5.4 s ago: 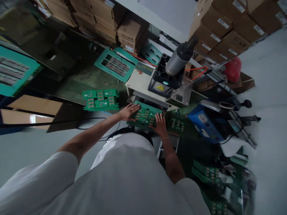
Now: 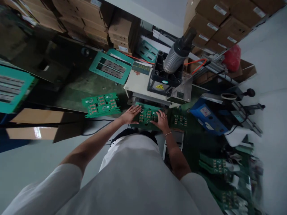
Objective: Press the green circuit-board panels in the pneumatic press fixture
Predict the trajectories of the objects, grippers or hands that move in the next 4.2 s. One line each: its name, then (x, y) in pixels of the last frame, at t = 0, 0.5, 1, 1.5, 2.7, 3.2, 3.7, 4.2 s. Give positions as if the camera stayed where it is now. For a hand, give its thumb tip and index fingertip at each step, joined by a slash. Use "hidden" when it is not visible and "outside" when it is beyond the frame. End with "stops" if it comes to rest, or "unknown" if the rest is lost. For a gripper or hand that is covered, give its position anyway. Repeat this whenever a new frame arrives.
green circuit-board panel: (148, 115) (152, 115) (162, 109) (162, 109) hidden hidden (150, 115) (150, 118)
green circuit-board panel: (180, 121) (180, 121) (180, 121) (180, 121) hidden (172, 118) (171, 119) (173, 119)
left hand: (138, 123)/(141, 110) (137, 121)/(139, 109) (136, 121)/(133, 108) (136, 116)/(130, 105) (138, 112)/(138, 105) (139, 111)/(140, 105) (147, 120)/(151, 110) (147, 124)/(153, 114)
right hand: (150, 119)/(155, 113) (152, 125)/(156, 114) (168, 104)/(167, 105) (180, 119)/(182, 121) unknown

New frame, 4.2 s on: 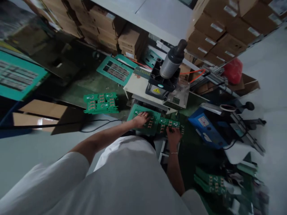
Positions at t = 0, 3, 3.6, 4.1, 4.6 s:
green circuit-board panel: (145, 120) (101, 102) stops
green circuit-board panel: (170, 125) (143, 114) (143, 114) hidden hidden
left hand: (143, 127)/(150, 117) (134, 129)/(127, 114) (128, 123)/(122, 111) (134, 127)/(128, 116) (137, 119)/(135, 110)

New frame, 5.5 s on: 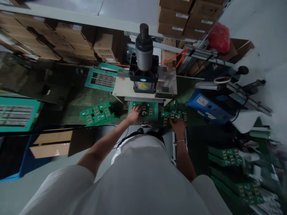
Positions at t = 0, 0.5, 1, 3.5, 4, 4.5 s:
green circuit-board panel: (144, 110) (144, 117) (100, 114) (95, 115) stops
green circuit-board panel: (172, 118) (171, 117) (146, 118) hidden hidden hidden
green sliding fixture tray: (143, 111) (143, 118) stops
left hand: (142, 118)/(143, 108) (141, 126)/(146, 111) (100, 119)/(98, 105) (129, 129)/(125, 115) (127, 130)/(128, 120) (123, 127)/(124, 126)
right hand: (171, 120)/(173, 122) (170, 119)/(173, 121) (146, 119)/(150, 120) unknown

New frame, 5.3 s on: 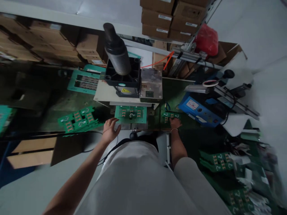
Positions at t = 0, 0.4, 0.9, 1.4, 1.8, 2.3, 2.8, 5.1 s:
green circuit-board panel: (131, 113) (132, 122) (99, 119) (78, 121) stops
green circuit-board panel: (171, 118) (170, 121) (153, 122) (129, 124) (130, 123) (131, 123) (131, 123) hidden
green circuit-board panel: hidden hidden hidden (170, 120) (170, 120) (170, 120) (170, 120) (158, 116)
left hand: (120, 125)/(119, 120) (129, 131)/(134, 118) (101, 128)/(102, 110) (91, 126)/(88, 111) (120, 131)/(122, 117) (120, 131)/(121, 117) (119, 130)/(120, 117) (115, 121)/(117, 113)
right hand: (171, 119)/(173, 120) (170, 124)/(172, 125) (152, 123)/(156, 125) (126, 123)/(133, 123) (131, 129)/(136, 118) (135, 131)/(138, 118) (152, 107)/(153, 107) (156, 120)/(157, 123)

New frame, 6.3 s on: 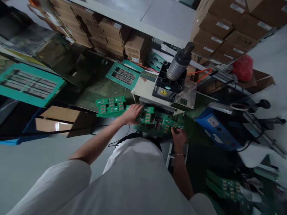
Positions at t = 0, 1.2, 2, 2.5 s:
green circuit-board panel: (143, 115) (112, 105) stops
green circuit-board panel: (173, 126) (152, 121) (151, 119) hidden
left hand: (137, 122)/(142, 106) (141, 125)/(146, 114) (140, 123)/(133, 112) (138, 122)/(136, 115)
right hand: (172, 127)/(175, 131) (155, 129)/(160, 119) (173, 113)/(175, 113) (175, 122)/(174, 124)

